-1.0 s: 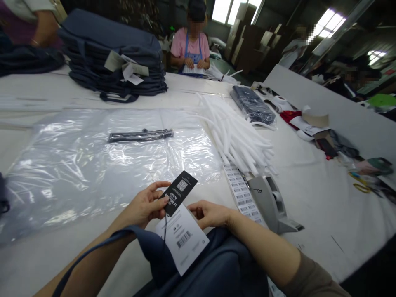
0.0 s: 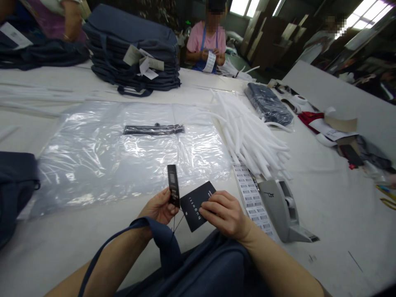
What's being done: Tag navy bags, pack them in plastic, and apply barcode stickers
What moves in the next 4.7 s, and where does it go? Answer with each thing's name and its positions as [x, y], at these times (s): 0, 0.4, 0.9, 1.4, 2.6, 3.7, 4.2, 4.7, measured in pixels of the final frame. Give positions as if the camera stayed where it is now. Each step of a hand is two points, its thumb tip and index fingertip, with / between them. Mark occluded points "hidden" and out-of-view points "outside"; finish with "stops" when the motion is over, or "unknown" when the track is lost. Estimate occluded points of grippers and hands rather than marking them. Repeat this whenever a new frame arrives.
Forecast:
navy duffel bag: [207, 268] [207, 268] [207, 268] [207, 268] [207, 268] [207, 268] [207, 268] outside
narrow black hang tag: [174, 186] [191, 194] [182, 188] [176, 202] [199, 222] [194, 216] [187, 211] hidden
wide black and white hang tag: [198, 205] [200, 209] [191, 211] [194, 215] [204, 201] [194, 207] [193, 209] [212, 262]
left hand: [174, 192]/[174, 193] [182, 196]/[181, 191] [180, 191]/[175, 191] [181, 196]/[174, 178] [179, 237]/[194, 202] [192, 215]/[187, 221] [191, 215]/[181, 220] outside
right hand: [204, 210]/[199, 212] [207, 201]/[201, 208] [202, 205]/[196, 210] [204, 204]/[197, 215] [218, 196]/[209, 200] [203, 211]/[193, 208] [199, 213]/[193, 212] [215, 263]/[208, 263]

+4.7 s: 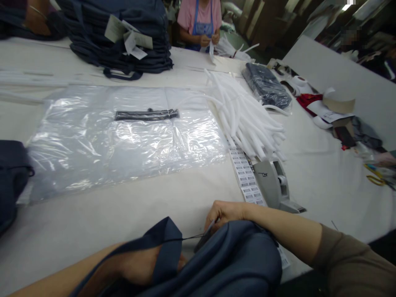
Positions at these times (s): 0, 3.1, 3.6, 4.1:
navy duffel bag: [213, 264] [134, 273] outside outside
right hand: [210, 232]/[204, 233] [205, 216]/[205, 194] [167, 211]/[170, 190] [187, 219]/[182, 210]

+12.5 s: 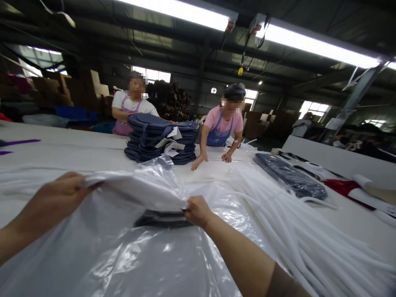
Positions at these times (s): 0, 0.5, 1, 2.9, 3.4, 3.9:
bunch of clear plastic bags: [148, 227] [216, 181] [229, 199] [258, 178] stops
right hand: [185, 209]/[185, 211] [256, 160]/[257, 162] [254, 175]/[256, 178] unknown

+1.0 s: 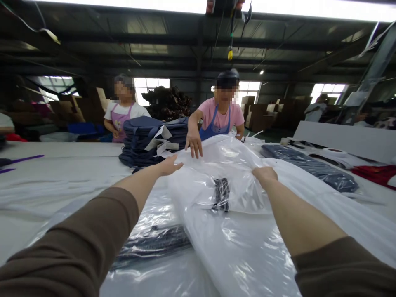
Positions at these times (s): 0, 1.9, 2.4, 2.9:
bunch of clear plastic bags: [226, 202] [252, 173] stops

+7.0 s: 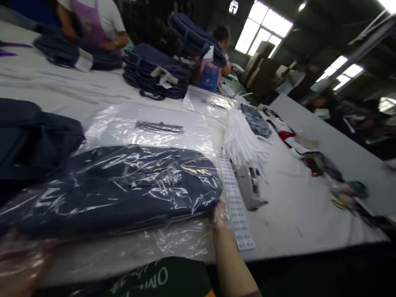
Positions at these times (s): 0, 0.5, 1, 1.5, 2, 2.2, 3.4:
navy duffel bag: hidden [131, 187] [149, 186] [156, 189] [150, 187] [142, 189] [150, 186]
clear plastic packing bag: hidden [128, 205] [145, 209] [146, 213] [141, 211] [135, 214] [152, 202]

